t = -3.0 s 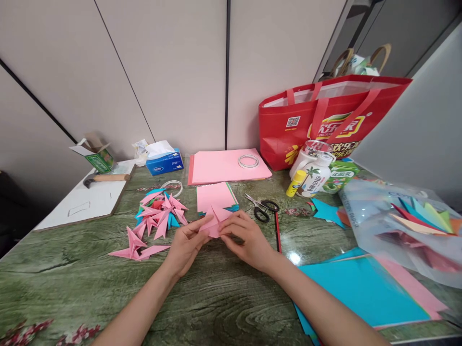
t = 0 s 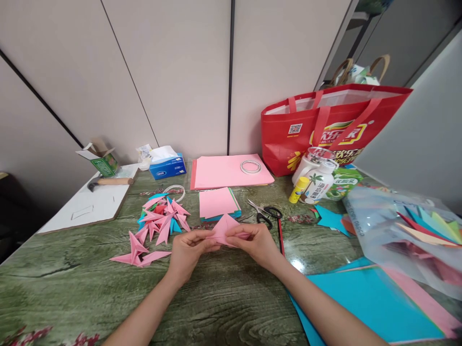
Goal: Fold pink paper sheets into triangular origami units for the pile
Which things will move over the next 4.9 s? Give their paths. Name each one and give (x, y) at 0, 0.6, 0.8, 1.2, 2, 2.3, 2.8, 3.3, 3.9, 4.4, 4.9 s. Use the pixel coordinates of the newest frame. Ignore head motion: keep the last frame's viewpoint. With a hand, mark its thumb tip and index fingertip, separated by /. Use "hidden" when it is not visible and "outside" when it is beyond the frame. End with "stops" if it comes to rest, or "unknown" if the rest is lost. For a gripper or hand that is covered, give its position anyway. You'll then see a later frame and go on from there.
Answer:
folded pink origami paper: (226, 230) (226, 234) (225, 236) (224, 234) (225, 232) (223, 231) (222, 231) (223, 231) (220, 229) (224, 237) (231, 238)
left hand: (217, 240)/(214, 234) (222, 249)/(222, 229) (222, 249)/(225, 231) (221, 246)/(222, 230) (219, 243)/(219, 224) (219, 242)/(220, 227) (219, 242)/(219, 222) (219, 242)/(219, 224) (216, 238)/(213, 218) (222, 244)/(213, 221) (216, 236)/(219, 235)
right hand: (227, 240)/(226, 237) (227, 245)/(226, 237) (226, 247)/(225, 239) (225, 244)/(223, 241) (224, 251)/(229, 217) (225, 248)/(229, 232) (225, 244)/(232, 245) (224, 243)/(232, 246) (232, 240)/(237, 218) (234, 233)/(230, 219) (232, 231)/(230, 222)

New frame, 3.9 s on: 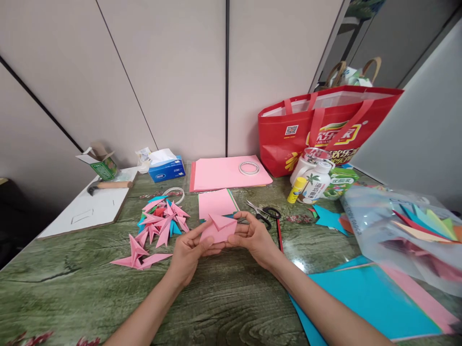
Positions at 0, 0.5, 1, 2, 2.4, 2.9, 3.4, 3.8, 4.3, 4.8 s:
folded pink origami paper: (219, 231) (224, 238) (230, 239) (223, 243) (220, 246) (219, 252) (218, 253) (219, 254) (218, 259) (221, 263)
left hand: (215, 239)/(212, 220) (221, 245)/(212, 223) (215, 237)/(218, 237) (222, 245)/(226, 248) (218, 240)/(217, 254) (219, 241)/(211, 259) (218, 241)/(213, 257) (223, 244)/(226, 256) (227, 250)/(231, 263) (230, 252)/(231, 271)
right hand: (231, 241)/(236, 219) (233, 234)/(229, 220) (231, 232)/(229, 223) (226, 240)/(226, 233) (223, 243)/(221, 229) (225, 242)/(220, 242) (219, 250)/(218, 239) (221, 253)/(221, 243) (224, 248)/(216, 241) (225, 237)/(218, 239)

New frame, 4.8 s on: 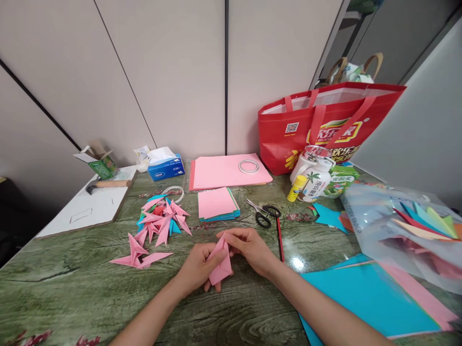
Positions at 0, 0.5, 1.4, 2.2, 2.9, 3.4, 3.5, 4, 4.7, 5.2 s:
left hand: (229, 251)/(230, 270) (228, 249)/(230, 265) (230, 260)/(235, 267) (233, 263)/(238, 275) (234, 259)/(243, 271) (235, 264)/(244, 274) (235, 263)/(244, 275) (236, 265)/(244, 275) (230, 253)/(238, 262) (219, 241)/(217, 250)
right hand: (225, 236)/(217, 238) (224, 243)/(218, 241) (221, 246)/(221, 242) (222, 233)/(225, 246) (223, 235)/(225, 246) (223, 235)/(225, 247) (223, 235)/(225, 247) (223, 234)/(226, 247) (224, 234)/(223, 247) (221, 243)/(223, 250)

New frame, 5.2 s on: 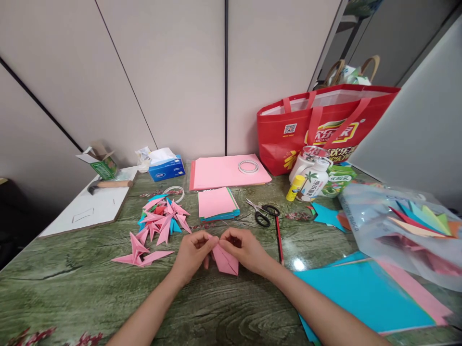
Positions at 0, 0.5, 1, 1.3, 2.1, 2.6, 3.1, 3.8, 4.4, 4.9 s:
folded pink origami paper: (225, 257) (220, 247) (223, 231) (220, 240) (219, 246) (222, 241) (225, 248) stops
left hand: (219, 239)/(217, 248) (212, 233)/(208, 242) (217, 236)/(217, 240) (217, 236)/(218, 237) (218, 240)/(216, 242) (219, 240)/(216, 230) (218, 249)/(219, 243) (221, 251)/(219, 255) (222, 251)/(208, 241) (222, 250)/(213, 243)
right hand: (221, 241)/(223, 248) (222, 235)/(225, 240) (226, 234)/(231, 221) (223, 237)/(222, 233) (223, 244)/(233, 234) (225, 238)/(230, 234) (226, 243)/(227, 239) (226, 246)/(225, 242) (223, 248)/(223, 244) (220, 248)/(228, 242)

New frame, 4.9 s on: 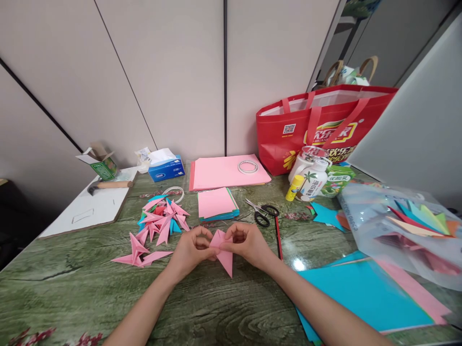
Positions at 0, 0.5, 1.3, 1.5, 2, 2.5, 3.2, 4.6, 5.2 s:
folded pink origami paper: (223, 251) (225, 250) (226, 235) (225, 237) (222, 247) stops
left hand: (222, 249)/(213, 243) (222, 242)/(219, 249) (231, 253)/(235, 255) (231, 255)/(235, 263) (225, 248)/(231, 267) (220, 243)/(217, 242) (215, 242)/(220, 239) (215, 239)/(216, 242) (219, 241)/(217, 243)
right hand: (219, 248)/(227, 242) (221, 244)/(223, 242) (226, 233)/(226, 230) (224, 236)/(225, 233) (222, 245)/(222, 241) (220, 243)/(230, 238) (219, 239)/(220, 236) (219, 239)/(220, 244) (220, 239)/(223, 240)

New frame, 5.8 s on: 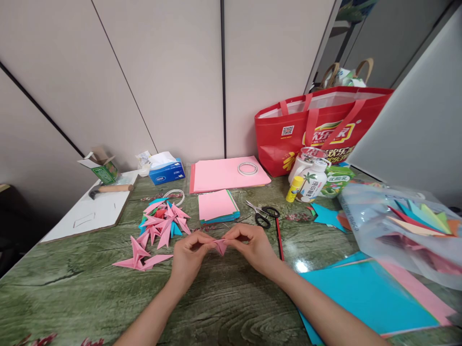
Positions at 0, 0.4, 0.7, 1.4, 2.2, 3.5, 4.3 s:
folded pink origami paper: (219, 246) (217, 232) (217, 229) (217, 234) (217, 231) (225, 237) (217, 234)
left hand: (216, 242)/(215, 246) (215, 242)/(212, 232) (215, 238)/(211, 226) (219, 242)/(211, 232) (220, 243)/(219, 244) (221, 242)/(223, 243) (219, 240)/(216, 243)
right hand: (223, 242)/(225, 246) (225, 241)/(224, 238) (226, 239)/(225, 239) (222, 241)/(226, 236) (220, 241)/(222, 241) (223, 237)/(227, 245) (223, 242)/(223, 239)

